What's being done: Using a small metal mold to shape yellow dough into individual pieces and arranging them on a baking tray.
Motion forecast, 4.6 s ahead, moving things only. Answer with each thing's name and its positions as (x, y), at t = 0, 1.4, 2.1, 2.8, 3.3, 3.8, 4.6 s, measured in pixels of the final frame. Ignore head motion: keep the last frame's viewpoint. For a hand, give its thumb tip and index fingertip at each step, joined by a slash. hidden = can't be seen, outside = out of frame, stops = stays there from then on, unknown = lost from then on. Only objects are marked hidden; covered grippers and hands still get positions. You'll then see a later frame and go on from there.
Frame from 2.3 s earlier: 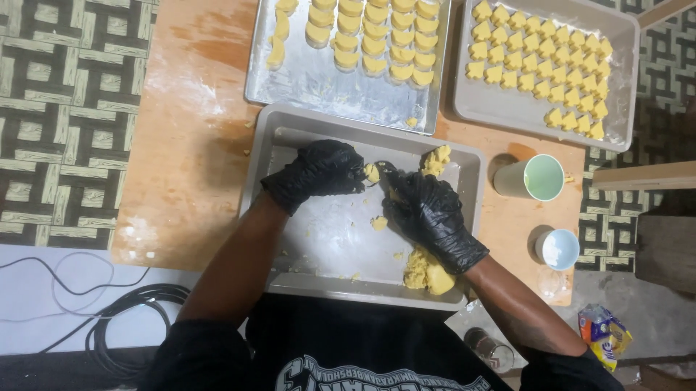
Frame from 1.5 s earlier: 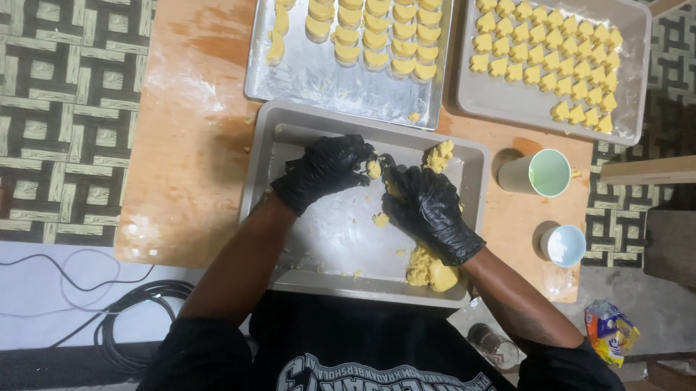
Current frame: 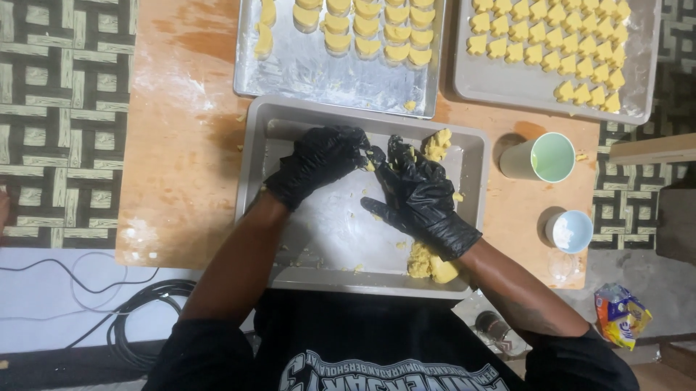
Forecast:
left hand: (360, 159)/(362, 139) (367, 159)/(372, 139) (364, 166)/(371, 141) (367, 176)/(366, 146) (367, 170)/(373, 152) (361, 174)/(367, 151) (357, 168)/(360, 149)
right hand: (364, 202)/(368, 154) (371, 198)/(371, 158) (383, 189)/(385, 152) (379, 180)/(386, 154) (387, 186)/(380, 171) (373, 191)/(376, 161) (379, 196)/(386, 175)

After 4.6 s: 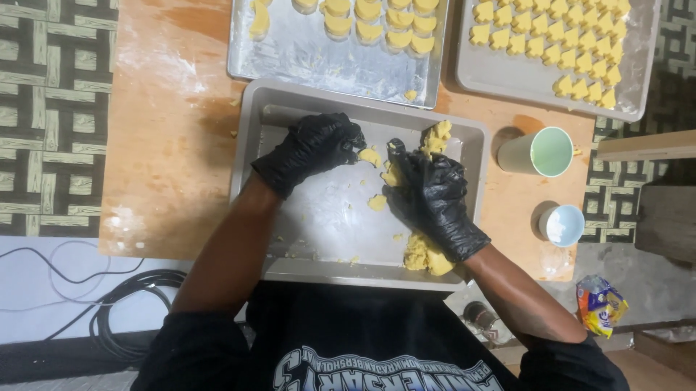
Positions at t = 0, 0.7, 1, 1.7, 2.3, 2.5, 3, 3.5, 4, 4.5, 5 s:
small metal crescent mold: (362, 154) (356, 152) (355, 152) hidden hidden hidden hidden (358, 140) (369, 139) (380, 138) (387, 147)
crescent-shaped yellow dough piece: (369, 156) (363, 158) (365, 158) (369, 160) (369, 160) (369, 160) (370, 154) (371, 148) (372, 141) (382, 130) (392, 134)
clump of yellow dough scraps: (391, 175) (369, 164) (361, 167) (371, 177) (368, 183) (376, 186) (375, 190) stops
left hand: (357, 157)/(361, 138) (356, 155)/(358, 138) (358, 151)/(360, 135) (358, 155)/(357, 138) (356, 151)/(352, 137) (341, 144)/(341, 134) (344, 142)/(340, 133) (351, 139)/(354, 127) (359, 123)/(363, 119) (377, 132)/(386, 112) (384, 157)/(384, 126)
right hand: (381, 187)/(390, 165) (368, 177)/(369, 156) (359, 173)/(362, 161) (367, 193)/(383, 183) (364, 198)/(369, 188) (366, 187)/(380, 182) (336, 210)/(351, 149) (364, 172)/(359, 147) (386, 148)/(380, 141) (387, 147)/(384, 141) (389, 145)/(390, 145)

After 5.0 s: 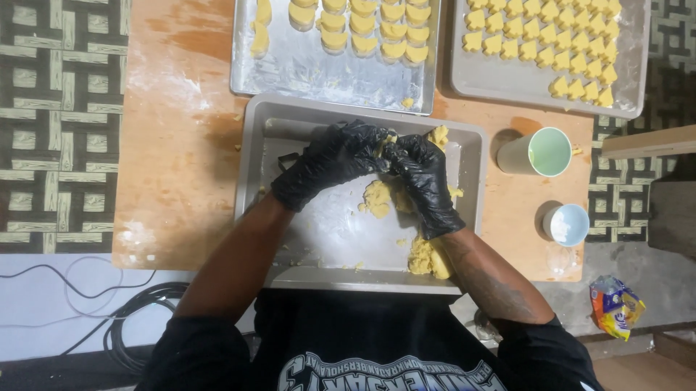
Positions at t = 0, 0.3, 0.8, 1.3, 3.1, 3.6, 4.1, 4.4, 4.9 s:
crescent-shaped yellow dough piece: (389, 140) (383, 144) (382, 153) (381, 156) hidden hidden hidden hidden hidden
left hand: (382, 162)/(380, 132) (387, 147)/(392, 132) (383, 138)/(386, 133) (386, 131)/(383, 128) (337, 125)/(371, 110) (353, 124)/(398, 110) (399, 135)/(406, 110) (407, 138)/(414, 115) (397, 142)/(404, 123)
right hand: (385, 150)/(386, 150) (395, 156)/(391, 154) (401, 145)/(403, 132) (390, 145)/(390, 142) (421, 182)/(434, 139) (419, 186)/(431, 150) (472, 151)/(446, 115) (432, 175)/(424, 149) (461, 140)/(419, 135)

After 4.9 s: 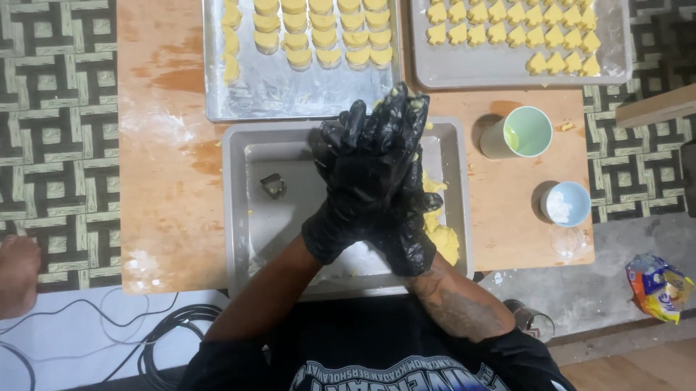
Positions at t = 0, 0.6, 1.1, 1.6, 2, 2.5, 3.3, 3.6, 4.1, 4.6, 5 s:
crescent-shaped yellow dough piece: hidden hidden (411, 167) (396, 159) (377, 145) (371, 140) (360, 156) (359, 160) (363, 165) stops
left hand: (358, 147)/(356, 128) (395, 136)/(397, 105) (418, 171)/(396, 132) (410, 166)/(393, 135) (385, 152)/(359, 128) (373, 146)/(344, 128) (373, 165)/(359, 133) (376, 161)/(361, 137) (377, 166)/(366, 140) (377, 166)/(365, 140) (383, 168)/(372, 141)
right hand: (416, 136)/(370, 138) (430, 120)/(371, 113) (478, 105)/(404, 92) (464, 92)/(394, 91) (369, 139)/(374, 109) (377, 138)/(374, 127) (357, 153)/(364, 121) (366, 149)/(371, 117) (365, 158)/(370, 119) (369, 151)/(372, 123) (367, 150)/(366, 120)

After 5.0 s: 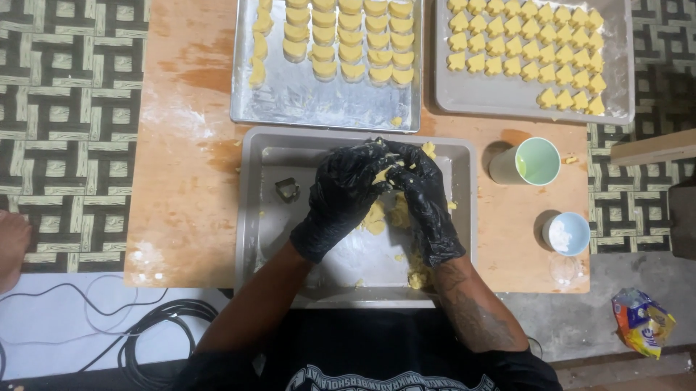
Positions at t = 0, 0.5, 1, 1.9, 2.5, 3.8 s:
left hand: (395, 183)/(387, 157) (391, 183)/(383, 154) (384, 183)/(384, 155) (395, 181)/(392, 163) (401, 180)/(395, 168) (375, 162)/(378, 148)
right hand: (385, 164)/(386, 137) (383, 166)/(387, 137) (384, 165)/(382, 151) (385, 163)/(382, 155) (385, 170)/(385, 160) (375, 178)/(388, 132)

